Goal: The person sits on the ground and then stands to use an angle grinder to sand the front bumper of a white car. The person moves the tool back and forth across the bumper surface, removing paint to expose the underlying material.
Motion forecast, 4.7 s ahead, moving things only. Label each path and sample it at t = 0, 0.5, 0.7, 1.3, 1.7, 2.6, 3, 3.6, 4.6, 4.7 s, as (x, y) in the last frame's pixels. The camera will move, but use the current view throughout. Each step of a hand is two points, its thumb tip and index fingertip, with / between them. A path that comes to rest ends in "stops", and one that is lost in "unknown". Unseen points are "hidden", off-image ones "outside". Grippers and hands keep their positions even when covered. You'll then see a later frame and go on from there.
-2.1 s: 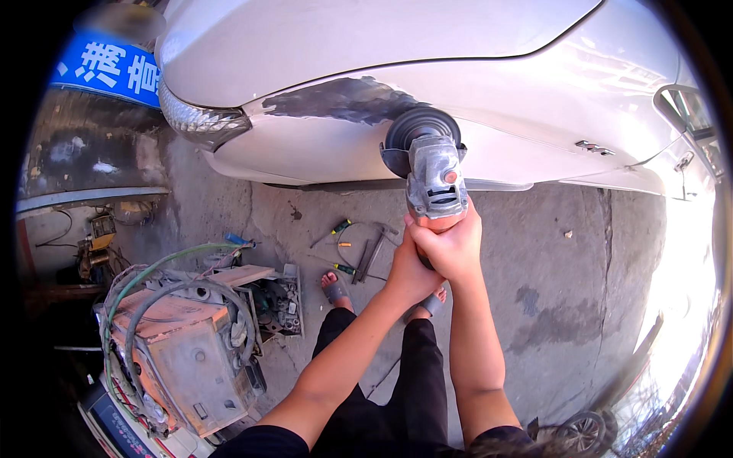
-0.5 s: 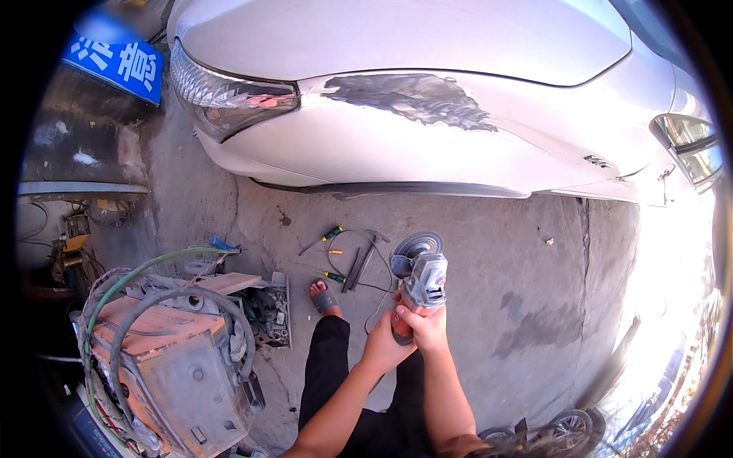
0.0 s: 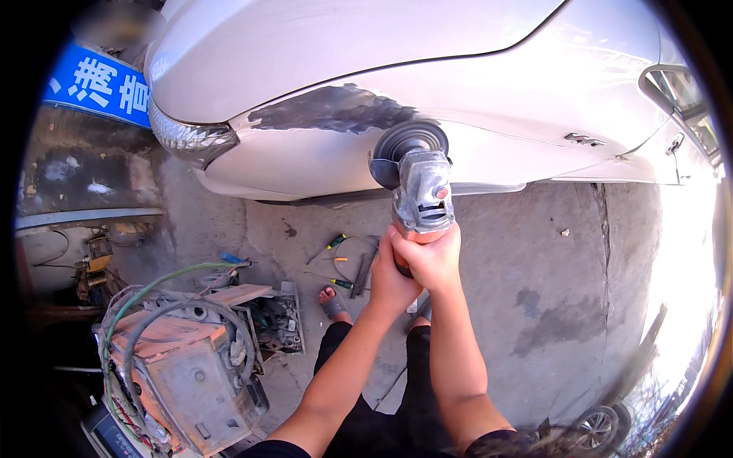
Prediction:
orange and grey angle grinder: (421, 199) (403, 194) (393, 195) (397, 192) (394, 194) (438, 192) (439, 186) (430, 189) (425, 182) (419, 184)
left hand: (431, 262)/(399, 229) (420, 251)/(389, 225) (418, 249)/(386, 224) (432, 253)/(420, 226) (433, 254)/(405, 227) (465, 260)/(428, 230) (465, 256)/(430, 226) (462, 258)/(423, 226) (454, 252)/(418, 223) (453, 251)/(418, 223)
right hand: (388, 234)/(407, 208) (372, 226)/(388, 200) (370, 229)/(386, 201) (382, 231)/(403, 201) (375, 230)/(398, 205) (414, 226)/(431, 205) (413, 224)/(428, 202) (410, 225)/(427, 201) (403, 224)/(421, 200) (402, 225)/(420, 199)

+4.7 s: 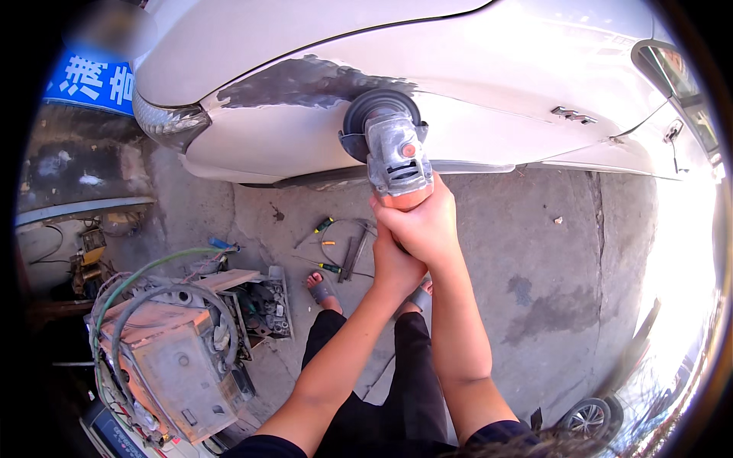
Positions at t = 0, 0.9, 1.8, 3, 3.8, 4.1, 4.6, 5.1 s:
orange and grey angle grinder: (396, 160) (392, 158) (413, 162) (417, 162) (390, 168) (401, 163) (406, 168) (432, 168)
left hand: (434, 231)/(398, 203) (436, 236)/(401, 199) (450, 223)/(424, 193) (444, 232)/(423, 202) (429, 222)/(422, 201) (439, 222)/(426, 197) (457, 237)/(426, 206) (465, 242)/(435, 210)
right hand: (375, 202)/(397, 175) (368, 200)/(392, 178) (393, 203)/(415, 178) (395, 201)/(414, 176) (382, 208)/(404, 177) (389, 205)/(411, 179) (401, 205)/(423, 180) (415, 206)/(433, 184)

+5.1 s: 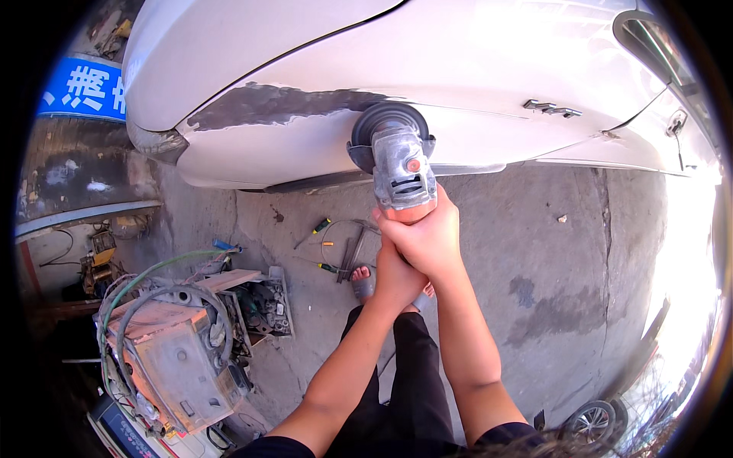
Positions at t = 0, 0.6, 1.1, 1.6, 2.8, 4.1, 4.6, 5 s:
orange and grey angle grinder: (402, 174) (388, 181) (389, 171) (397, 171) (406, 176) (427, 172) (422, 179) (410, 182)
left hand: (441, 248)/(411, 216) (426, 248)/(392, 210) (429, 239)/(395, 202) (428, 240)/(396, 203) (431, 242)/(396, 208) (442, 247)/(409, 213) (445, 245)/(410, 208) (443, 242)/(413, 208)
right hand: (377, 215)/(401, 191) (365, 214)/(389, 188) (364, 212)/(389, 183) (366, 209)/(389, 181) (375, 213)/(398, 187) (394, 210)/(415, 187) (397, 210)/(417, 186) (390, 213)/(412, 187)

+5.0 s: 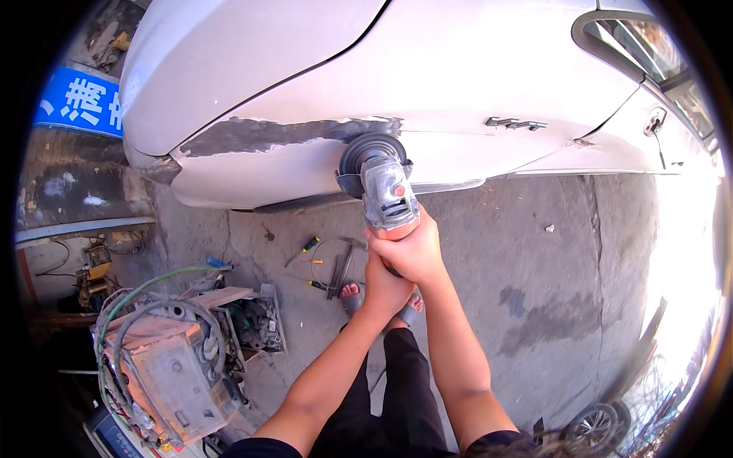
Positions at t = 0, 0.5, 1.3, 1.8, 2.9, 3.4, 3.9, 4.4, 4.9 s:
orange and grey angle grinder: (388, 199) (396, 190) (365, 196) (401, 200) (408, 192) (402, 199) (409, 185) (397, 194) (429, 188)
left hand: (423, 256)/(393, 223) (419, 254)/(390, 224) (388, 256)/(359, 228) (413, 264)/(385, 234) (434, 260)/(402, 224) (437, 256)/(405, 223) (442, 255)/(410, 218) (435, 259)/(404, 227) (448, 265)/(415, 225)
right hand: (368, 229)/(389, 205) (363, 228)/(383, 198) (334, 232)/(354, 205) (366, 228)/(387, 210) (382, 227)/(401, 203) (384, 232)/(403, 204) (388, 226)/(409, 200) (378, 230)/(400, 205) (397, 224)/(418, 203)

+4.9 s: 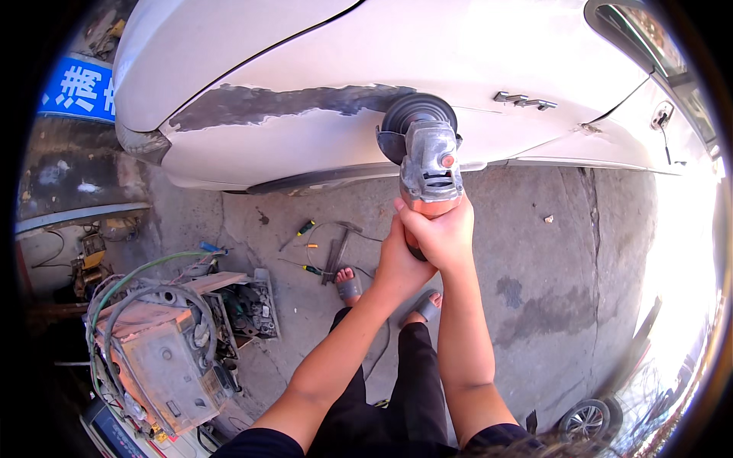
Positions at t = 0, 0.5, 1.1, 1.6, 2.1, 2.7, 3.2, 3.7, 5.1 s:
orange and grey angle grinder: (431, 168) (414, 178) (421, 168) (419, 180) (411, 176) (435, 176) (449, 177) (443, 174) (440, 171)
left hand: (448, 250)/(414, 208) (444, 248)/(413, 210) (445, 242)/(412, 205) (444, 247)/(415, 213) (439, 250)/(406, 212) (452, 251)/(423, 212) (465, 251)/(435, 215) (457, 247)/(427, 212) (455, 243)/(427, 204)
right hand: (396, 204)/(419, 183) (391, 210)/(413, 185) (392, 205)/(415, 182) (397, 209)/(418, 187) (390, 212)/(410, 187) (408, 209)/(428, 185) (420, 207)/(440, 188) (411, 207)/(431, 187) (414, 202)/(432, 177)

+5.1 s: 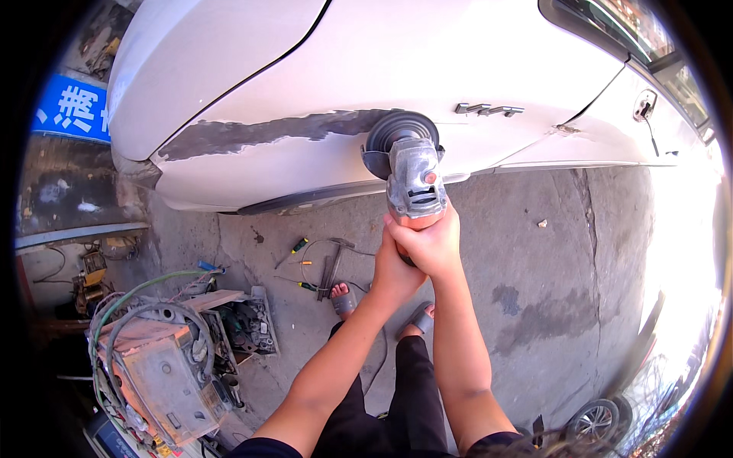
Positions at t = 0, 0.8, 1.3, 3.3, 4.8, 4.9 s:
orange and grey angle grinder: (415, 185) (414, 186) (503, 296) (467, 248) stops
left hand: (435, 255)/(407, 219) (439, 259)/(410, 224) (446, 355)/(458, 326) (440, 281)/(436, 256) stops
right hand: (387, 219)/(406, 193) (395, 224)/(412, 202) (482, 306)/(494, 284) (450, 266)/(456, 244) stops

